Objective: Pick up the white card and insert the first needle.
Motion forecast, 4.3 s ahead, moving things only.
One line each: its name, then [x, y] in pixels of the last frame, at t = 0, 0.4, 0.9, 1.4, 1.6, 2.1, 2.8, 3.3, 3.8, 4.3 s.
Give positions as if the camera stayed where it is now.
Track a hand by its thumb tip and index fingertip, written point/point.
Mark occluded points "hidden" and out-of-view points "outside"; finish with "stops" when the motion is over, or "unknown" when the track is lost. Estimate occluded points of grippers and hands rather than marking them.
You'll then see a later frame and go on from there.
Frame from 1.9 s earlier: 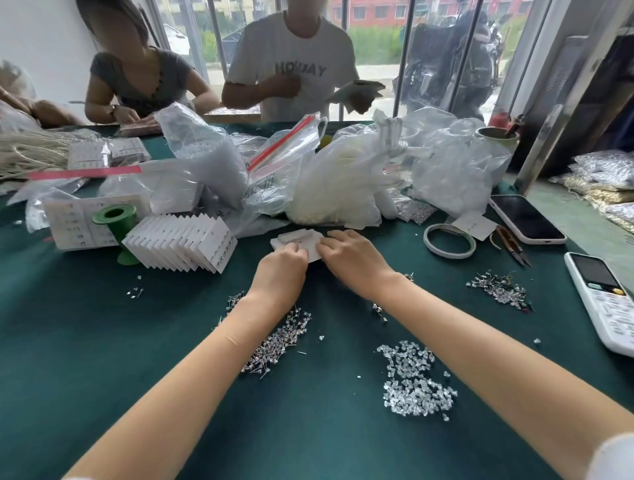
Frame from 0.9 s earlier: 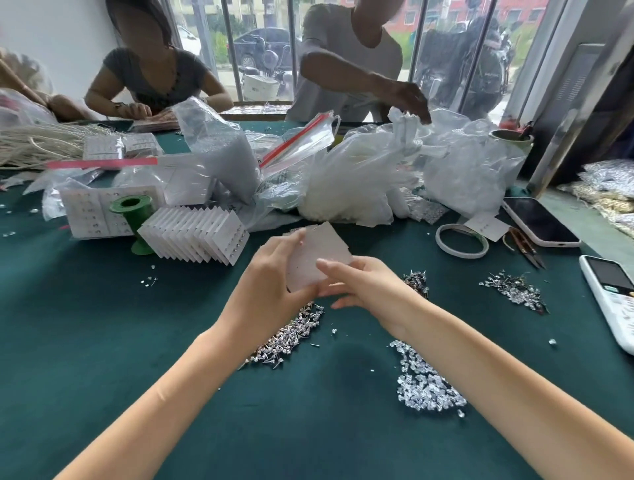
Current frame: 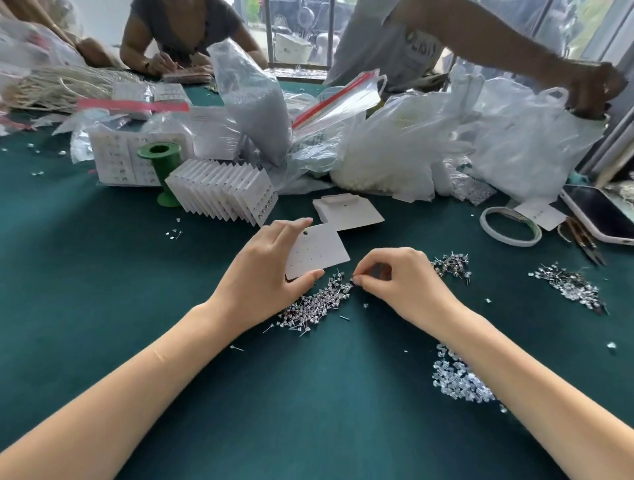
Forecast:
white earring display card: [315, 250] [334, 272] [338, 288] [335, 295] [338, 295] [321, 267] [314, 257] [343, 283] [340, 287] [341, 288]
silver stud earring needle: [353, 280] [344, 272] [326, 281] [324, 287] [317, 281] [299, 265] [291, 259] [318, 282] [322, 286] [322, 286]
silver stud earring needle: hidden hidden hidden hidden hidden hidden [348, 278] [335, 264] [337, 277] [336, 281]
left hand: [321, 272]/[308, 217] [349, 300]/[336, 206] [360, 314]/[341, 207] [355, 313]/[334, 202] [350, 310]/[334, 202] [337, 288]/[301, 190] [327, 279]/[295, 191] [360, 305]/[332, 206] [363, 309]/[340, 211] [365, 310]/[344, 212]
right hand: [356, 278]/[354, 279] [349, 275]/[344, 277] [329, 281]/[329, 283] [331, 283]/[329, 289] [322, 288]/[311, 285] [372, 291]/[374, 291] [352, 279]/[347, 279] [337, 267]/[340, 267] [339, 276]/[343, 279] [342, 283]/[345, 285]

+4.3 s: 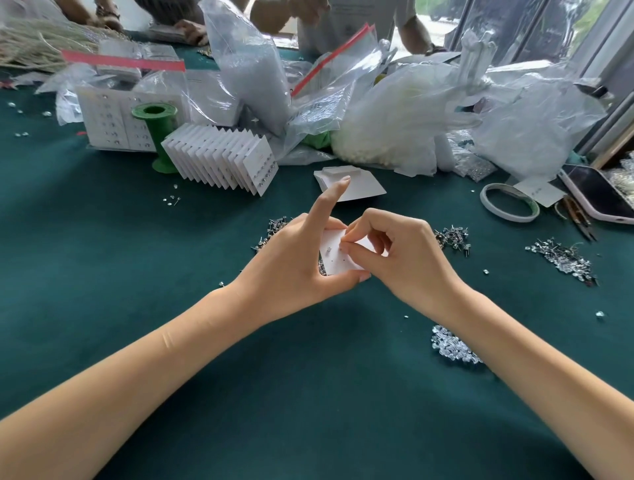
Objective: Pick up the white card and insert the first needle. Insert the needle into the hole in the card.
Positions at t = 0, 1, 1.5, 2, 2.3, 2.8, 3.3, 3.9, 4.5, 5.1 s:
white earring display card: [347, 252] [377, 271] [436, 299] [500, 318] [514, 315] [539, 307] [526, 323] [506, 332] [492, 341] [487, 340]
silver stud earring needle: [327, 251] [348, 268] [401, 289] hidden hidden hidden hidden hidden hidden hidden
silver stud earring needle: [340, 247] [362, 266] hidden hidden hidden hidden hidden hidden hidden hidden
small clear earring back: hidden hidden hidden hidden hidden [436, 295] [434, 296] [452, 293] [468, 325] [468, 325]
left hand: [369, 275]/[351, 177] [389, 297]/[379, 195] [449, 330]/[443, 213] [512, 346]/[510, 247] [511, 340]/[500, 243] [433, 293]/[428, 290] [431, 294]/[429, 293] [448, 289]/[451, 293] [462, 321]/[470, 325] [463, 322]/[470, 325]
right hand: [346, 250]/[349, 251] [360, 248]/[357, 221] [410, 279]/[397, 264] [458, 300]/[461, 295] [494, 295]/[495, 297] [512, 292]/[552, 299] [491, 305]/[527, 310] [475, 321]/[527, 321] [483, 322]/[520, 333] [484, 320]/[510, 330]

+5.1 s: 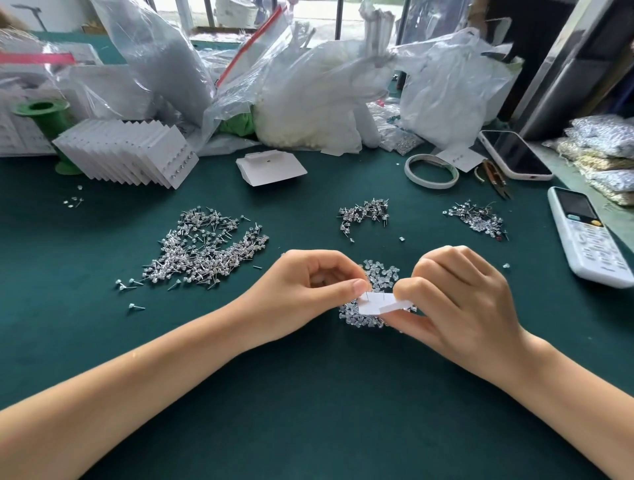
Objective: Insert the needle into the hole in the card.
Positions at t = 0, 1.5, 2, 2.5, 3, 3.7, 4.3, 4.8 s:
small clear earring back: [368, 290] [370, 298] [372, 302] [370, 291] [369, 293] [371, 304] hidden hidden
left hand: [362, 288]/[368, 290] [369, 300]/[372, 305] [371, 305]/[371, 308] [370, 292]/[371, 294] [369, 297]/[369, 301] [367, 304]/[368, 309] [334, 265]/[340, 263] [341, 264]/[343, 266]
right hand: [378, 282]/[410, 290] [381, 290]/[406, 300] [385, 293]/[403, 299] [385, 287]/[410, 291] [387, 287]/[404, 290] [401, 291]/[405, 305] [383, 289]/[411, 289] [378, 289]/[407, 289]

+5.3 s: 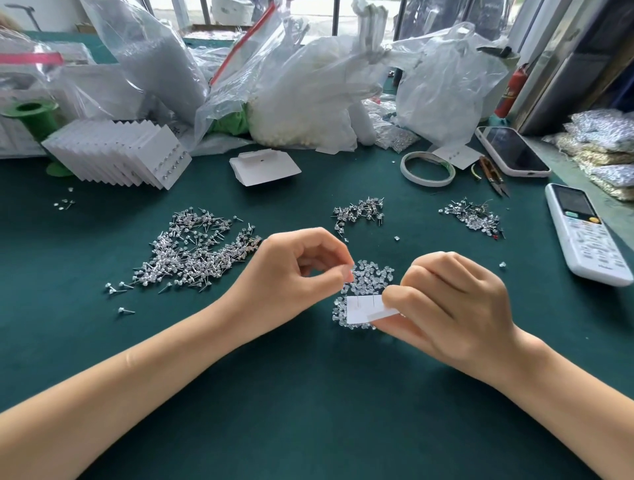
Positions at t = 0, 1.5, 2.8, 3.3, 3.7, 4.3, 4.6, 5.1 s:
white earring display card: [374, 309] [376, 308] [374, 310] [372, 314] [372, 315] [376, 322] [382, 325] [406, 272]
small clear earring back: [353, 272] [373, 288] [373, 291] [373, 297] [374, 298] [377, 311] [381, 316] [393, 270]
left hand: [348, 272]/[350, 270] [370, 288]/[375, 297] [372, 291]/[372, 299] [370, 297]/[372, 304] [371, 299]/[372, 307] [377, 311]/[376, 318] [381, 314]/[376, 322] [350, 278]/[378, 274]
right hand: [372, 287]/[399, 290] [377, 289]/[398, 293] [375, 287]/[396, 292] [371, 295]/[394, 298] [372, 292]/[391, 296] [385, 292]/[395, 302] [394, 296]/[402, 308] [377, 267]/[420, 253]

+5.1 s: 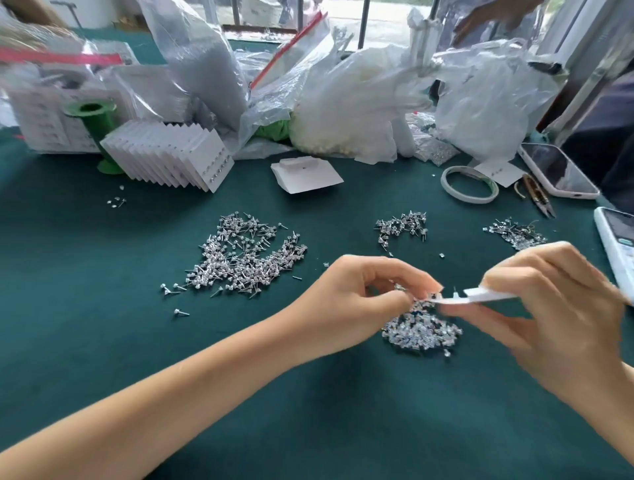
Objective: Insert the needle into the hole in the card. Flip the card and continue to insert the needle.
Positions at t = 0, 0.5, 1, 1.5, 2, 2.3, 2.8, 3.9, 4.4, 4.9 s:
white earring display card: [471, 297] [363, 238] [283, 220] [254, 215] [268, 227] [274, 232] [287, 251] [280, 241] [266, 234] [280, 245]
silver stud earring needle: hidden [331, 238] [254, 225] [223, 223] [237, 236] [242, 242] [258, 254] [249, 245] [235, 239] [248, 250]
silver stud earring needle: hidden [345, 237] [267, 222] [236, 219] [249, 231] [254, 237] [270, 251] [262, 242] [247, 235] [261, 246]
silver stud earring needle: hidden hidden hidden hidden [317, 243] [316, 228] [291, 242] [275, 240] [258, 232] [273, 243]
silver stud earring needle: hidden hidden hidden hidden hidden hidden hidden hidden [304, 265] [307, 228]
left hand: [408, 297]/[438, 295] [332, 249]/[332, 250] [287, 251]/[271, 181] [266, 244]/[233, 165] [279, 256]/[253, 182] [284, 263]/[262, 185] [299, 278]/[282, 198] [290, 267]/[270, 191] [277, 258]/[251, 185] [290, 273]/[269, 192]
right hand: [441, 290]/[485, 278] [378, 227]/[377, 208] [303, 204]/[300, 191] [304, 253]/[300, 247] [321, 246]/[319, 245] [320, 231]/[316, 232] [301, 247]/[301, 247] [318, 214]/[312, 209] [305, 273]/[302, 269] [309, 231]/[311, 227]

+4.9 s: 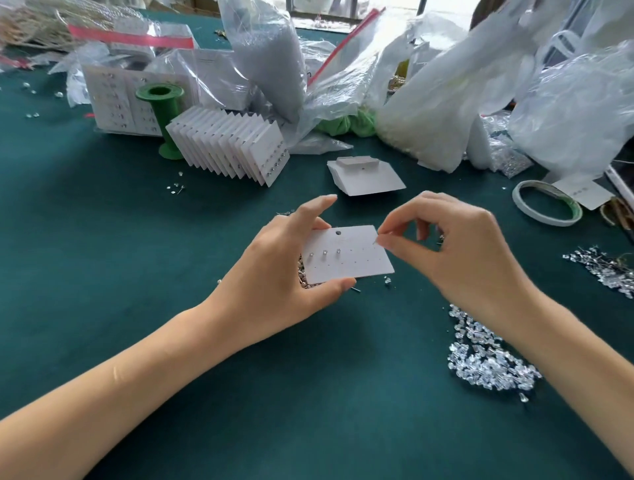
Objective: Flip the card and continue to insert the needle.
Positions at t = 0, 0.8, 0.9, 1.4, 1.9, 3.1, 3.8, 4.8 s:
white earring display card: [346, 254] [354, 261] [354, 259] [351, 255] [357, 253] [463, 274] [581, 272] [502, 330]
silver stud earring needle: [311, 255] [321, 260] [320, 258] [318, 253] [319, 253] [417, 267] [535, 255] hidden
silver stud earring needle: [325, 253] [335, 259] [334, 257] [332, 252] [334, 252] [435, 268] [552, 262] hidden
silver stud earring needle: [338, 251] [349, 258] [348, 256] [346, 252] [350, 250] hidden hidden hidden
silver stud earring needle: [375, 240] [362, 255] [361, 254] [361, 252] [364, 250] hidden hidden hidden
small clear earring back: hidden hidden hidden hidden hidden hidden [456, 311] [472, 263]
left hand: [353, 286]/[339, 197] [364, 292]/[352, 202] [364, 291]/[350, 200] [358, 287]/[347, 199] [359, 289]/[348, 194] [464, 318]/[468, 204] [450, 313]/[454, 312] [475, 266]/[464, 249]
right hand: [376, 242]/[381, 239] [368, 257]/[370, 256] [367, 254]/[368, 255] [368, 247]/[366, 241] [375, 236]/[368, 239] [462, 270]/[439, 261] [584, 267]/[578, 254] [514, 315]/[507, 320]

